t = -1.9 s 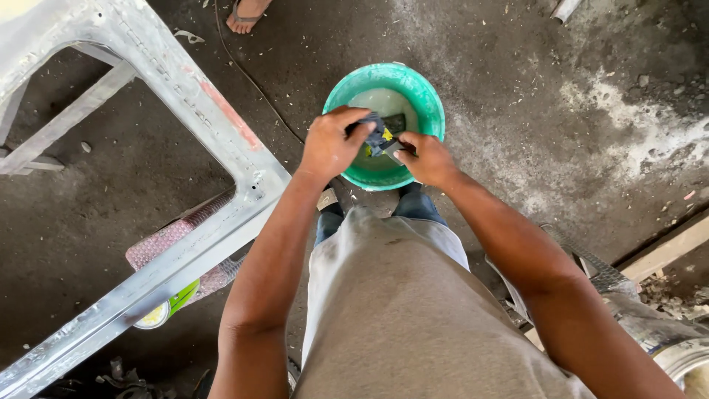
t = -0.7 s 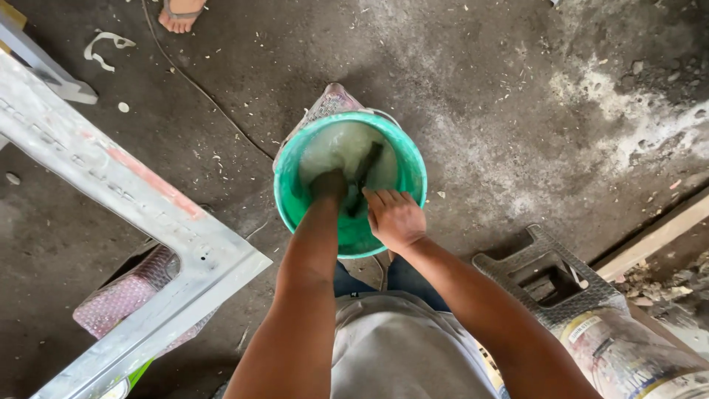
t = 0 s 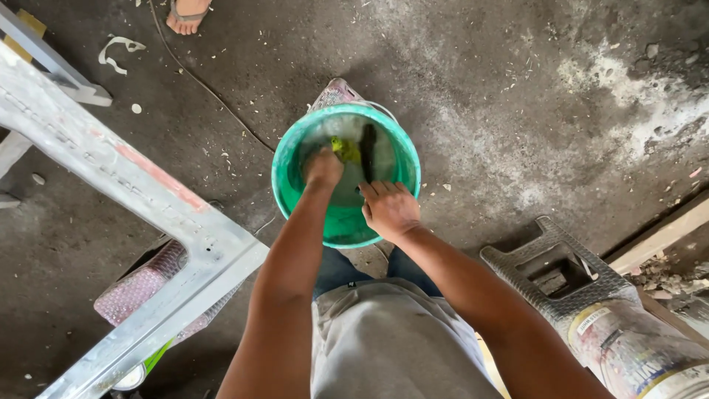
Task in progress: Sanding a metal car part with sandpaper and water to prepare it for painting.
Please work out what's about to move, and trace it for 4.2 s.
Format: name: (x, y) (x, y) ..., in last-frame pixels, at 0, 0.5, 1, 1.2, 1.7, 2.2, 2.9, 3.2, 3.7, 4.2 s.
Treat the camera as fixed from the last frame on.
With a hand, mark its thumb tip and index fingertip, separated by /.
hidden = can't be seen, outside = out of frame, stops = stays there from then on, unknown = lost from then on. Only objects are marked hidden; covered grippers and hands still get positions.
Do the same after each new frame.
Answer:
yellow sponge: (342, 149) (341, 163) (338, 189) (342, 192) (351, 197) (361, 185) (369, 197) (327, 220) (234, 286) (197, 318)
small dark sandpaper block: hidden hidden (361, 202) (362, 206) (381, 205) (385, 214) (393, 209) (359, 224) (283, 266) (247, 279)
left hand: (333, 157)/(331, 157) (344, 175)/(342, 169) (365, 203)/(340, 178) (367, 198)/(327, 156) (374, 195)/(359, 188) (377, 185)/(363, 172) (396, 208)/(368, 181) (348, 222)/(325, 206) (243, 282)/(229, 283) (196, 322)/(190, 316)
right hand: (367, 203)/(362, 186) (369, 206)/(366, 187) (349, 209)/(355, 197) (358, 220)/(365, 205) (378, 203)/(374, 187) (383, 201)/(379, 192) (398, 206)/(391, 187) (363, 219)/(361, 207) (283, 266)/(279, 256) (248, 286)/(247, 277)

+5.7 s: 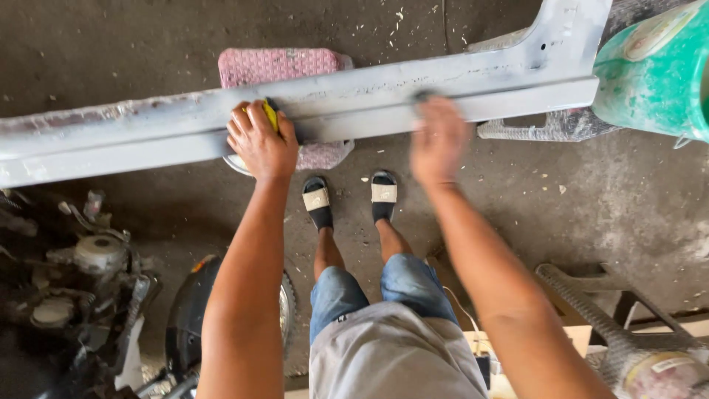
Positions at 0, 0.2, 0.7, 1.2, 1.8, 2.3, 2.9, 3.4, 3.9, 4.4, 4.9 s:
yellow sponge: (267, 114) (335, 103) (357, 96) (358, 96) (359, 95) (370, 97) (373, 96) (377, 98) (382, 94) (378, 94) (367, 100)
small dark sandpaper block: (423, 101) (484, 100) (503, 108) (534, 113) (537, 114) (565, 106) (497, 100) (574, 98) (606, 102) (614, 101) (601, 100)
left hand: (281, 115)/(260, 104) (337, 101)/(326, 85) (365, 99)/(356, 94) (364, 97)/(356, 89) (366, 98)/(357, 88) (380, 98)/(367, 87) (384, 100)/(371, 81) (386, 100)/(374, 73) (390, 101)/(379, 75) (389, 99)/(373, 72) (377, 101)/(360, 77)
right hand: (421, 121)/(422, 104) (471, 119)/(486, 101) (489, 119)/(504, 106) (514, 119)/(529, 108) (526, 119)/(544, 107) (546, 115)/(566, 100) (485, 124)/(494, 101) (560, 111)/(579, 95) (589, 112)/(611, 98) (583, 113)/(603, 98) (585, 108)/(604, 95)

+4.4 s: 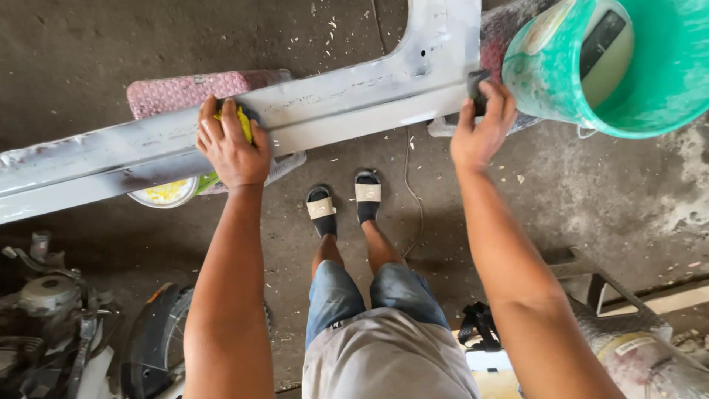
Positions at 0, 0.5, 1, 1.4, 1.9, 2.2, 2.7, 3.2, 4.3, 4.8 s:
yellow sponge: (240, 122) (235, 129) (231, 128) (158, 138) (153, 139) (151, 141) (151, 140) (154, 138) (229, 122) (231, 122)
small dark sandpaper block: (479, 90) (461, 93) (293, 131) (304, 113) (378, 114) (191, 162) (197, 155) (343, 107) (433, 95) (465, 95)
left hand: (254, 125)/(229, 102) (247, 129)/(220, 108) (243, 128)/(219, 109) (169, 133)/(147, 128) (164, 137)/(140, 128) (162, 137)/(138, 128) (161, 139)/(137, 129) (164, 135)/(140, 125) (241, 121)/(217, 107) (242, 119)/(218, 108)
right hand: (455, 106)/(467, 89) (450, 102)/(462, 87) (308, 148)/(295, 133) (307, 141)/(308, 116) (369, 125)/(378, 108) (212, 177)/(201, 162) (217, 161)/(209, 153) (336, 121)/(346, 103) (426, 112)/(433, 92) (454, 107)/(468, 89)

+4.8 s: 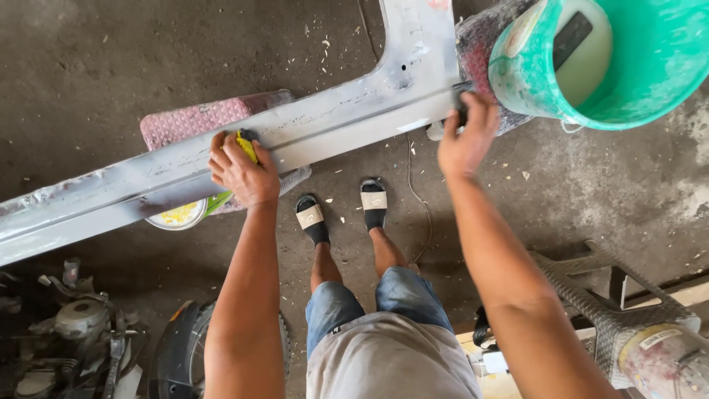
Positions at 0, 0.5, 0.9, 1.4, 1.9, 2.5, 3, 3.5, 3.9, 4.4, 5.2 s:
yellow sponge: (246, 145) (210, 164) (173, 181) (172, 183) (198, 182) (226, 183) (447, 93) (173, 189) (174, 194) (195, 182) (194, 180)
small dark sandpaper block: (462, 101) (396, 105) (217, 189) (315, 141) (358, 145) (419, 117) (503, 93) (404, 120) (226, 189) (209, 187) (383, 137)
left hand: (256, 142)/(233, 134) (217, 163)/(194, 155) (183, 177)/(159, 171) (180, 180)/(158, 174) (207, 180)/(183, 169) (238, 180)/(209, 173) (441, 115)/(445, 83) (184, 189)/(160, 183) (185, 196)/(161, 186) (204, 188)/(183, 169) (203, 183)/(184, 171)
right hand: (453, 113)/(465, 95) (391, 121)/(389, 107) (237, 204)/(222, 188) (311, 153)/(315, 139) (352, 153)/(355, 138) (415, 128)/(421, 110) (491, 109)/(506, 91) (397, 133)/(403, 114) (243, 200)/(229, 189) (227, 202)/(214, 183) (376, 145)/(383, 129)

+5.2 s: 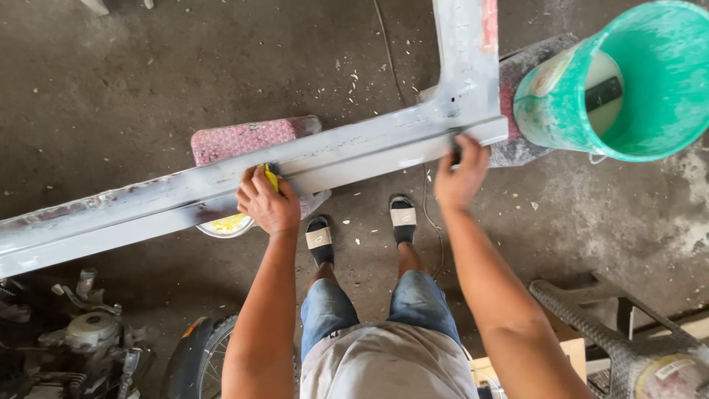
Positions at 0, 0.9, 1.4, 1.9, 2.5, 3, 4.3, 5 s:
yellow sponge: (270, 177) (341, 149) (476, 114) (328, 156) (256, 177) (255, 176) (335, 155) (391, 141)
small dark sandpaper block: (455, 144) (388, 156) (531, 115) (498, 114) (445, 129) (320, 172) (433, 131) (469, 115)
left hand: (278, 180)/(262, 168) (353, 156)/(335, 138) (480, 138)/(480, 107) (334, 173)/(325, 147) (267, 181)/(247, 168) (267, 179)/(247, 165) (345, 158)/(327, 145) (399, 153)/(389, 129)
right hand: (446, 152)/(457, 138) (401, 176)/(393, 157) (520, 128)/(536, 110) (488, 127)/(500, 110) (438, 142)/(444, 128) (329, 182)/(321, 175) (432, 149)/(434, 130) (465, 135)/(473, 117)

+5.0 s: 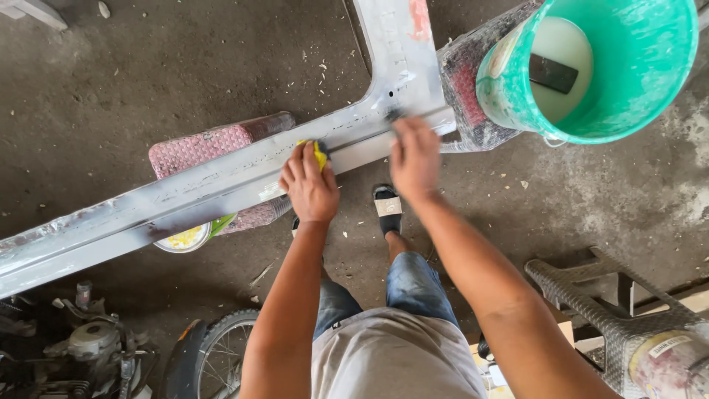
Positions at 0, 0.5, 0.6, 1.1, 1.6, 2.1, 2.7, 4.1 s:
yellow sponge: (317, 154) (340, 147) (361, 139) (447, 61) (441, 0) (390, 84) (382, 79) (387, 81)
small dark sandpaper block: (395, 120) (390, 137) (418, 113) (469, 84) (451, 82) (433, 27) outside (443, 62)
left hand: (329, 165)/(313, 143) (350, 154)/(333, 131) (368, 150)/(353, 125) (439, 68)/(440, 44) (422, 3)/outside (397, 80)/(378, 67) (391, 75)/(369, 65) (398, 78)/(377, 67)
right hand: (395, 141)/(398, 122) (402, 147)/(400, 128) (416, 138)/(411, 117) (465, 101)/(473, 79) (451, 100)/(454, 79) (439, 49)/(432, 24) (421, 6)/outside (446, 82)/(445, 59)

